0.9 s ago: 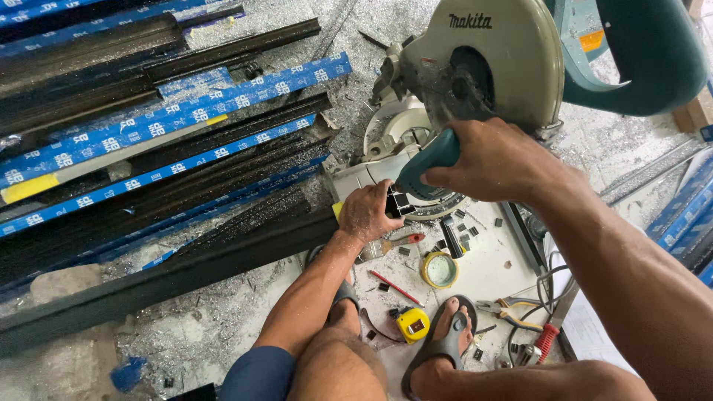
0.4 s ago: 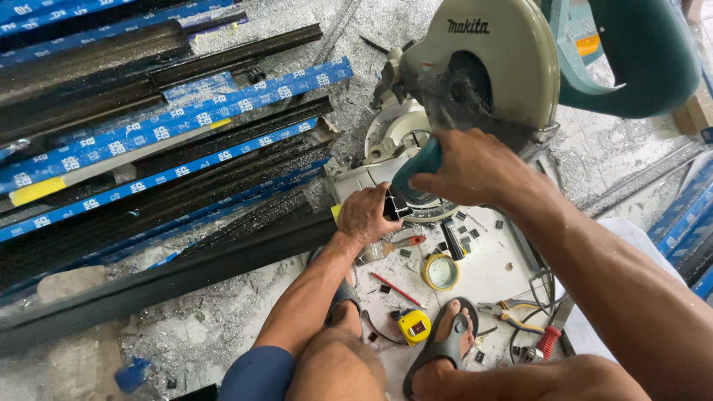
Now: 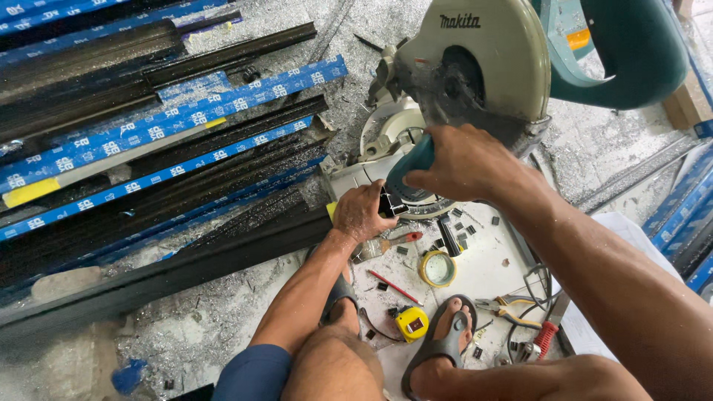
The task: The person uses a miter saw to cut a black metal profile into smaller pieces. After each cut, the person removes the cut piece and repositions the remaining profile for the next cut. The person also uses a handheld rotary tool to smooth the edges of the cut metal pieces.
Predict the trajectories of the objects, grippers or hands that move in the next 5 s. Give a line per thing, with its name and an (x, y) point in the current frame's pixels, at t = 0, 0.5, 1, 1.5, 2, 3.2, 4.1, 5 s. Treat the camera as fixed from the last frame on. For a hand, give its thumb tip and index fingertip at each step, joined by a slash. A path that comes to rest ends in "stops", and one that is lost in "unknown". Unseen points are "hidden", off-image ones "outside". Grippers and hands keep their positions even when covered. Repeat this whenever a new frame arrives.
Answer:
teal handheld power drill: (412, 167) (413, 166) (405, 170) (422, 159) (430, 177) (417, 177) stops
right hand: (407, 187)/(427, 147) (403, 184)/(425, 138) (396, 195)/(412, 152) (417, 184)/(430, 165) (424, 199)/(448, 180) (406, 202)/(425, 162) (411, 204)/(426, 162) (416, 204)/(437, 190)

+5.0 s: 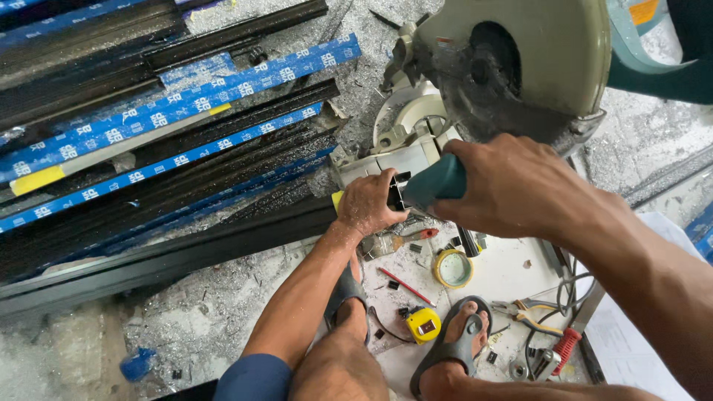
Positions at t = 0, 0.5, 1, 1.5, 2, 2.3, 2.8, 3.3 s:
teal handheld power drill: (436, 183) (524, 239) (492, 232) (465, 228) (468, 220) (438, 247) (460, 214) (452, 207)
long black metal profile with yellow tape: (187, 256) (190, 258) (209, 251) (216, 247) (212, 245) stops
small black metal profile offcut: (399, 192) (401, 203) (401, 268) (394, 265) stops
left hand: (407, 213)/(395, 171) (405, 222)/(398, 183) (400, 285)/(404, 244) (373, 225)/(345, 184) (369, 225)/(333, 187) stops
right hand: (432, 213)/(458, 196) (523, 274)/(545, 220) (496, 265)/(511, 212) (468, 259)/(479, 208) (468, 242)/(486, 208) (446, 299)/(431, 230) (463, 247)/(478, 192) (452, 232)/(467, 187)

